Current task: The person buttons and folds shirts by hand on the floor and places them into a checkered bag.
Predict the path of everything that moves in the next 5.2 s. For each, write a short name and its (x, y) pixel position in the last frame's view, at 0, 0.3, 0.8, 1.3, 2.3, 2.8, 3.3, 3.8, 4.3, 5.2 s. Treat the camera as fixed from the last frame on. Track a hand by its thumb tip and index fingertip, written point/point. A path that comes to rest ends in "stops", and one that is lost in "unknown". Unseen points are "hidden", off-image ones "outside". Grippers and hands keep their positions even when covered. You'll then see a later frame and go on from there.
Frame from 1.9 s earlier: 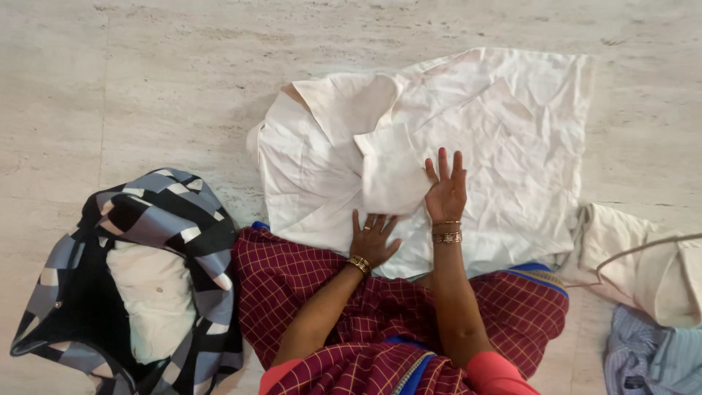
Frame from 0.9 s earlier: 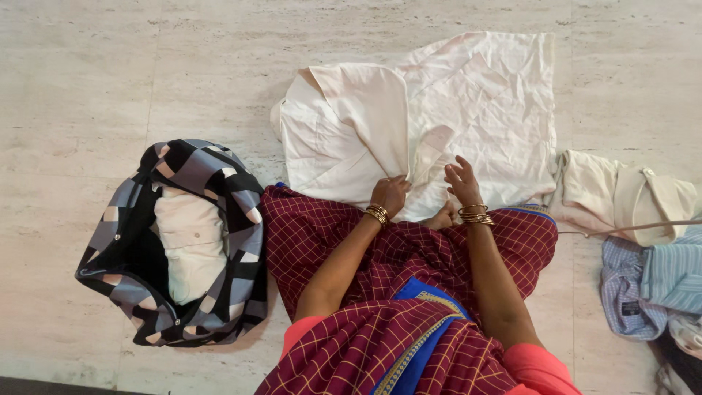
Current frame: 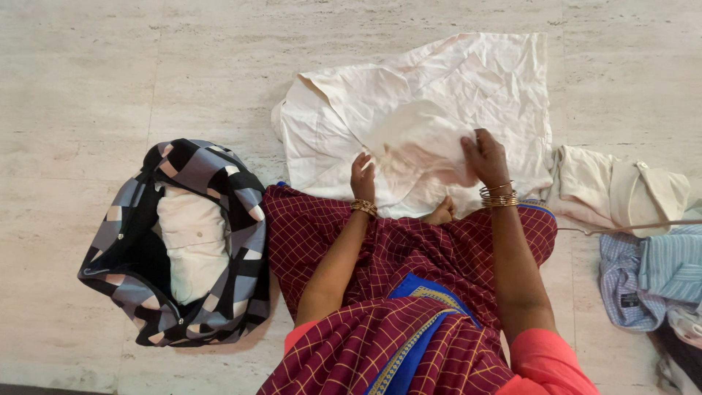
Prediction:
white shirt: (415, 127) (413, 129) (406, 130) (404, 125) (405, 125) (407, 120) (409, 127) (408, 112) stops
left hand: (374, 164)/(366, 153) (349, 153)/(354, 157) (333, 85)/(330, 98) (312, 57)/(314, 61) (311, 54)/(322, 57) (323, 55)/(325, 62) (313, 46)/(321, 56) (414, 115)/(412, 94) (387, 194)/(388, 177) (365, 180)/(353, 146)
right hand: (462, 142)/(468, 146) (467, 184)/(476, 172) (465, 187)/(476, 177) (472, 183)/(476, 173) (472, 172)/(477, 167) (472, 172)/(479, 167) (475, 173)/(481, 171) (480, 166)/(487, 162) (478, 174)/(478, 166) (422, 173)/(443, 143)

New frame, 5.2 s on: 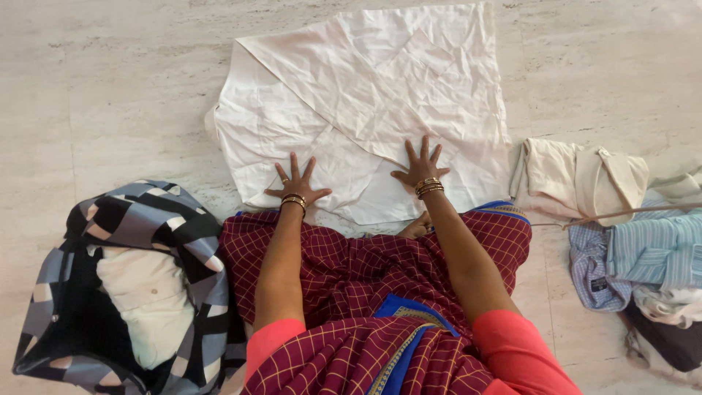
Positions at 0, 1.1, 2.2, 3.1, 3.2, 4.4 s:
left hand: (332, 196)/(313, 159) (320, 214)/(321, 191) (308, 199)/(307, 196) (305, 191)/(298, 192) (300, 191)/(294, 194) (378, 187)/(353, 165)
right hand: (391, 177)/(408, 142) (502, 179)/(510, 179) (523, 162)/(526, 151) (406, 174)/(413, 153) (404, 176)/(412, 154) (372, 183)/(380, 160)

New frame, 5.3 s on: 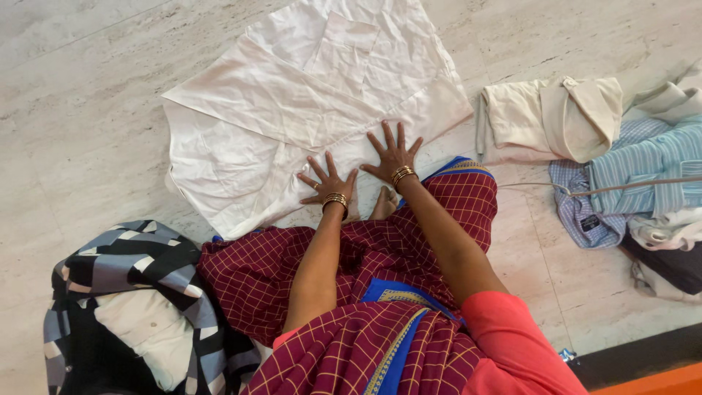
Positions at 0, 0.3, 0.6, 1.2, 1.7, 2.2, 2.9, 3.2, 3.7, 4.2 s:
white shirt: (316, 112) (316, 113) (318, 112) (324, 96) (328, 108) (340, 107) (337, 89) (334, 84) (332, 91) (342, 113)
left hand: (359, 168)/(327, 151) (360, 169)/(327, 151) (360, 173)/(328, 155) (325, 194)/(316, 171) (306, 214)/(306, 197) (343, 156)/(331, 138) (328, 133)/(321, 125) (239, 57)/(231, 46) (225, 84)/(220, 77) (240, 139)/(234, 138)
right hand: (358, 170)/(369, 133) (372, 159)/(386, 119) (396, 144)/(417, 105) (398, 155)/(399, 126) (396, 166)/(395, 165) (349, 153)/(343, 133) (394, 19)/outside (392, 5)/outside (414, 22)/(414, 17) (439, 69)/(437, 74)

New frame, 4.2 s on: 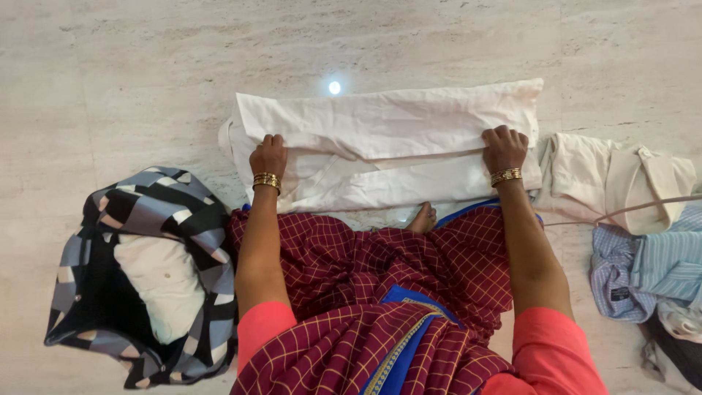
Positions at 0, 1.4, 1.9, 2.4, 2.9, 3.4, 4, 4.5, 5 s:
white shirt: (386, 148) (392, 154) (381, 153) (379, 158) (380, 156) (374, 160) (373, 155) (368, 156) (379, 151)
left hand: (282, 144)/(278, 142) (325, 211)/(327, 200) (318, 191)/(317, 185) (311, 182)/(309, 176) (389, 176)/(390, 155) (395, 175)/(392, 153) (392, 171)/(389, 149) (387, 173)/(383, 152) (367, 157)/(356, 135)
right hand: (489, 135)/(485, 139) (458, 186)/(445, 170) (481, 173)/(483, 166) (474, 157)/(481, 148) (468, 152)/(475, 131) (425, 171)/(437, 147) (424, 136)/(438, 113) (456, 117)/(474, 97) (381, 150)/(387, 130)

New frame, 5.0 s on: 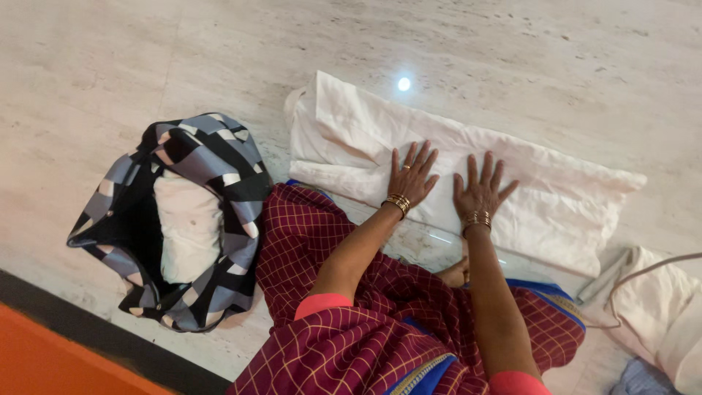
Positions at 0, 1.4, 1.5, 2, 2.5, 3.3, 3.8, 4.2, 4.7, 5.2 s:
white shirt: (452, 176) (446, 167) (446, 164) (444, 172) (445, 179) (448, 180) (454, 172) (447, 177) (433, 189) (414, 169)
left hand: (437, 176)/(435, 149) (365, 114)/(351, 90) (387, 156)/(379, 128) (451, 179)/(450, 155) (459, 182)/(462, 159) (456, 181)/(461, 158) (460, 172)/(460, 152) (489, 173)/(504, 192) (463, 174)/(495, 205) (464, 172)/(458, 161)
right hand: (455, 176)/(471, 157) (455, 172)/(471, 151) (456, 170)/(471, 149) (460, 175)/(474, 154) (513, 169)/(540, 150) (553, 197)/(574, 178) (597, 223)/(629, 228) (571, 222)/(599, 220) (490, 207)/(515, 187) (454, 225)/(471, 203)

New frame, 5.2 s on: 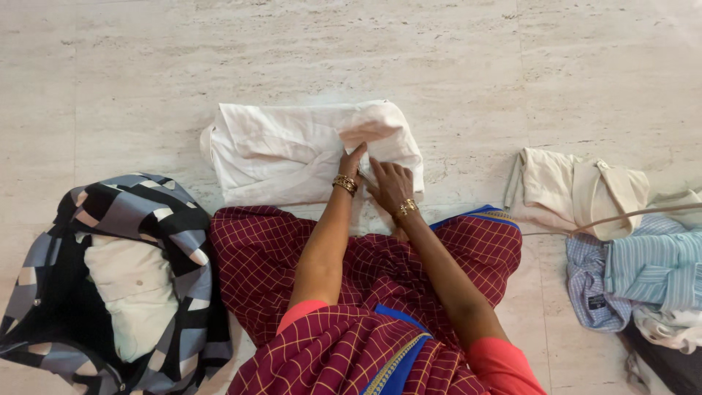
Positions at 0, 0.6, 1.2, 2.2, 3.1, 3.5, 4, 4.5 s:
white shirt: (324, 154) (359, 147) (356, 154) (333, 152) (334, 155) (334, 151) (331, 142) (326, 137)
left hand: (364, 143)/(359, 140) (423, 123)/(419, 110) (401, 121)/(423, 137) (378, 138)/(377, 139) (383, 145)/(382, 146) (384, 139)/(383, 139) (388, 137)/(378, 126) (402, 159)/(392, 137)
right hand: (371, 184)/(374, 159) (457, 175)/(463, 167) (453, 175)/(460, 173) (414, 182)/(400, 164) (418, 95)/(417, 94) (422, 81)/(421, 77) (392, 120)/(394, 102) (384, 112)/(385, 94)

